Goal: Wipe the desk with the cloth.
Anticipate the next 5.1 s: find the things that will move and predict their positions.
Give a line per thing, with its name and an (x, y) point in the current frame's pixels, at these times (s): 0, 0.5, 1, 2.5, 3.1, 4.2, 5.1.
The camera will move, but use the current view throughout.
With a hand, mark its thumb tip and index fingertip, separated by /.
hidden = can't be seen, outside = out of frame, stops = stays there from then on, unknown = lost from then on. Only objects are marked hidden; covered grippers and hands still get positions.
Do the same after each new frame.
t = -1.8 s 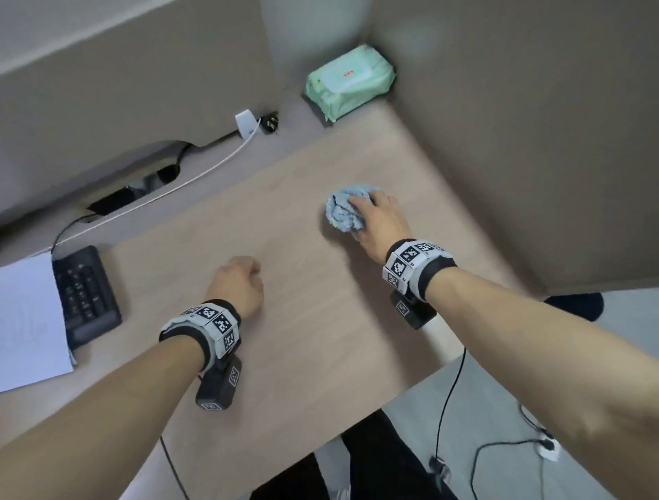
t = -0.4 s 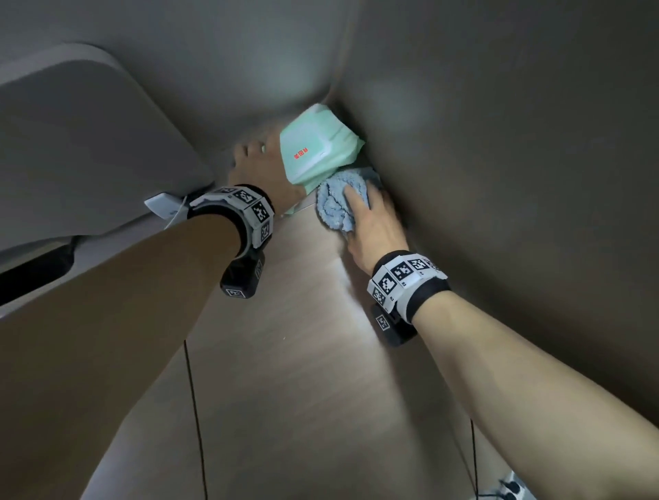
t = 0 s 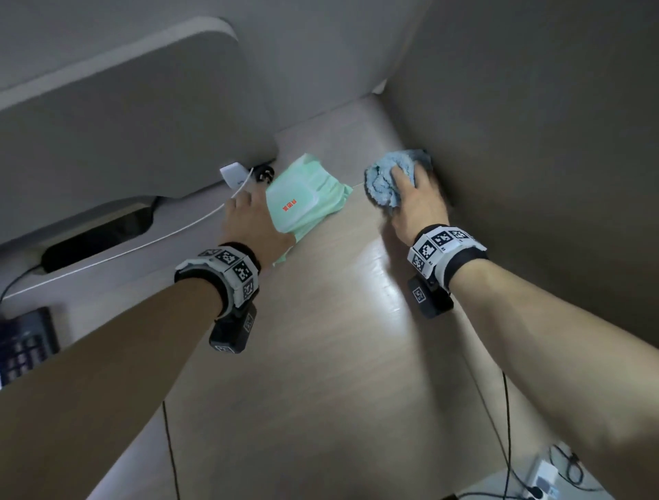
light blue cloth: (393, 175) (344, 242) (363, 179) (395, 225) (404, 225) (278, 277) (190, 297)
green wet wipes pack: (306, 197) (228, 257) (226, 244) (304, 220) (370, 132) (364, 131) (364, 131)
left hand: (291, 237)/(264, 192) (222, 293)/(187, 255) (213, 278)/(185, 237) (285, 259)/(263, 219) (347, 161)/(331, 120) (158, 318)/(165, 289) (102, 358)/(106, 345)
right hand: (395, 211)/(396, 170) (363, 274)/(335, 233) (363, 215)/(355, 174) (411, 262)/(395, 220) (407, 264)/(394, 219) (308, 302)/(266, 271) (222, 326)/(178, 297)

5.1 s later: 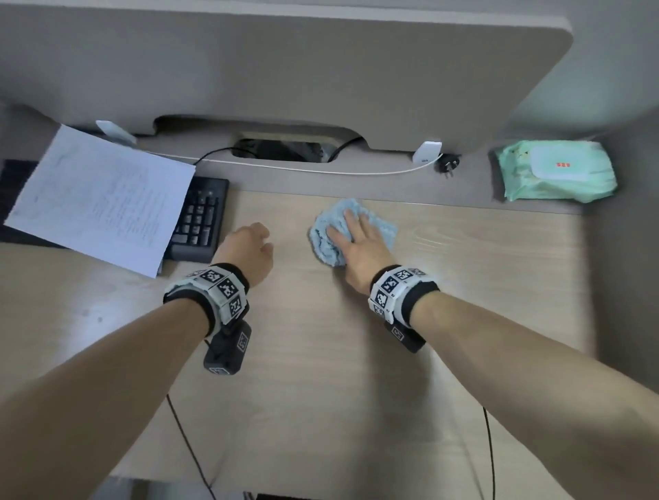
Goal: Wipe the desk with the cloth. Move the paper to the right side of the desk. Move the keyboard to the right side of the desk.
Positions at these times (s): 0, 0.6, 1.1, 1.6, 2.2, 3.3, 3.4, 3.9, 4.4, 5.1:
light blue cloth: (345, 230) (315, 304) stops
printed white paper sheets: (103, 199) (103, 199) (110, 206) (123, 194) (426, 235) (544, 310) (545, 309) (544, 352) stops
black keyboard: (194, 219) (194, 219) (194, 219) (194, 219) (194, 219) (194, 219) (194, 219) (194, 219) (194, 219) (127, 211)
left hand: (266, 240)/(266, 233) (106, 248)/(109, 267) (82, 252)/(100, 261) (109, 271)/(114, 254) (370, 273)/(381, 255) (484, 324)/(489, 331) (484, 324)/(485, 332) (304, 242)/(304, 249) (34, 222)/(20, 226) (15, 200)/outside
right hand: (355, 267)/(333, 225) (206, 211)/(223, 212) (162, 179)/(175, 167) (222, 210)/(208, 212) (496, 323)/(489, 317) (602, 368)/(610, 356) (594, 361)/(605, 351) (416, 262)/(425, 256) (216, 211)/(234, 213) (197, 192)/(226, 203)

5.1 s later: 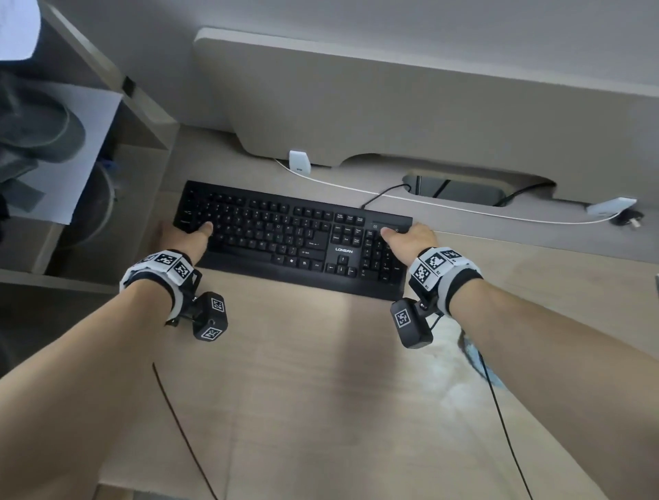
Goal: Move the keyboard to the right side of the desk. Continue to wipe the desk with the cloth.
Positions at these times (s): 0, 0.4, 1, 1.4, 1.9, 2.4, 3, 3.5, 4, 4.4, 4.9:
light blue cloth: (478, 359) (478, 359) (478, 359) (478, 359) (478, 359) (491, 355) (468, 309) (454, 269) (424, 257) (440, 238) (429, 271)
black keyboard: (292, 238) (344, 245) (552, 284) (559, 292) (559, 296) (613, 303) stops
left hand: (210, 224)/(182, 230) (258, 217)/(230, 241) (551, 246)/(506, 255) (575, 264)/(524, 277) (547, 283)/(522, 288) (496, 323)/(501, 318) (377, 282)/(368, 261) (347, 285)/(347, 256) (344, 286)/(350, 253) (327, 272)/(328, 246) (194, 275)/(185, 257)
right hand: (385, 228)/(400, 239) (459, 223)/(492, 234) outside outside outside (603, 283)/(605, 278) (466, 356)/(463, 317) (462, 308)/(460, 282) (433, 290)/(422, 255) (433, 274)/(425, 240) (400, 291)/(406, 270)

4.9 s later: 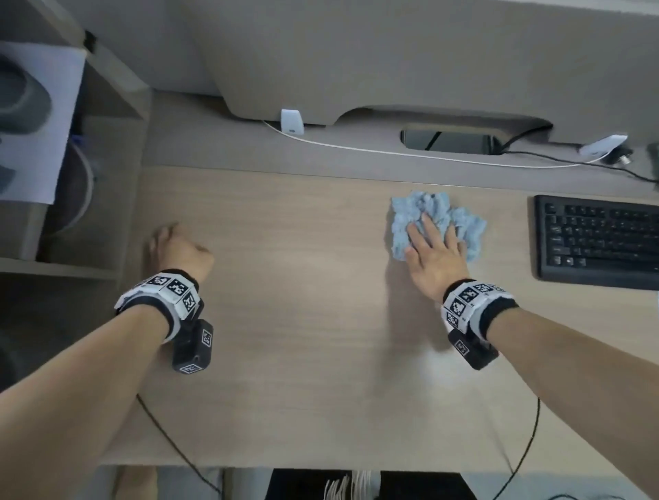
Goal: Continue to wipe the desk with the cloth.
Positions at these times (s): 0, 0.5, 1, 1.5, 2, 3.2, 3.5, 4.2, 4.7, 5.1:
light blue cloth: (435, 225) (375, 236) (250, 267) (176, 264) (142, 276) (173, 151) (175, 143) (262, 203) (340, 189) (344, 213)
left hand: (195, 252)/(181, 234) (179, 273)/(176, 244) (152, 293)/(148, 266) (135, 324)/(118, 301) (126, 329)/(124, 312) (160, 271)/(148, 254) (157, 267)/(144, 249) (192, 262)/(184, 237) (226, 266)/(224, 231) (216, 274)/(215, 233)
right hand: (409, 247)/(411, 226) (378, 273)/(371, 236) (280, 306)/(258, 279) (207, 295)/(181, 266) (173, 311)/(146, 289) (183, 196)/(174, 162) (193, 184)/(184, 153) (263, 242)/(258, 206) (322, 224)/(331, 187) (333, 249)/(335, 211)

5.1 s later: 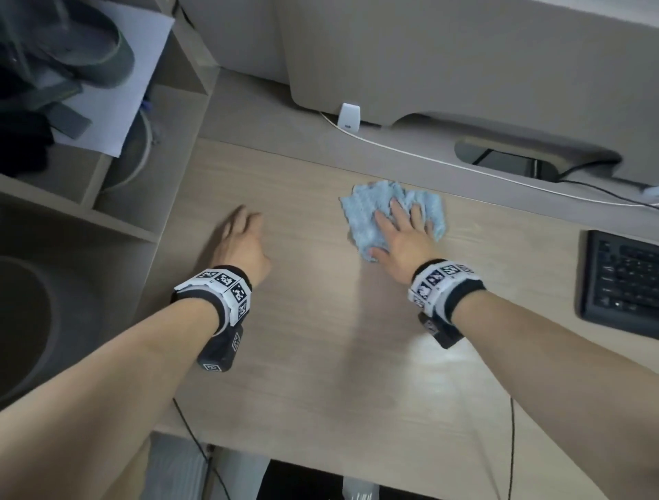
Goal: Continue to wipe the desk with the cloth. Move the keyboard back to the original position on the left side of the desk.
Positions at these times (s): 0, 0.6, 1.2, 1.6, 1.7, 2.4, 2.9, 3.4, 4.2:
light blue cloth: (390, 214) (457, 257) (320, 285) (279, 334) (298, 335) hidden hidden (350, 383) (350, 383)
black keyboard: (622, 282) (622, 282) (622, 282) (622, 282) (622, 282) (622, 282) (634, 287) (622, 266) (351, 202)
left hand: (253, 253)/(258, 214) (260, 349)/(257, 315) (234, 378)/(245, 333) (199, 376)/(204, 357) (223, 364)/(227, 348) (586, 306)/(559, 294) (630, 263)/(579, 274) (591, 233)/(526, 235) (257, 161)/(226, 180)
right hand: (370, 250)/(378, 212) (444, 299)/(449, 262) (308, 340)/(302, 300) (287, 388)/(265, 358) (301, 397)/(289, 361) outside outside outside (461, 199)/(498, 220)

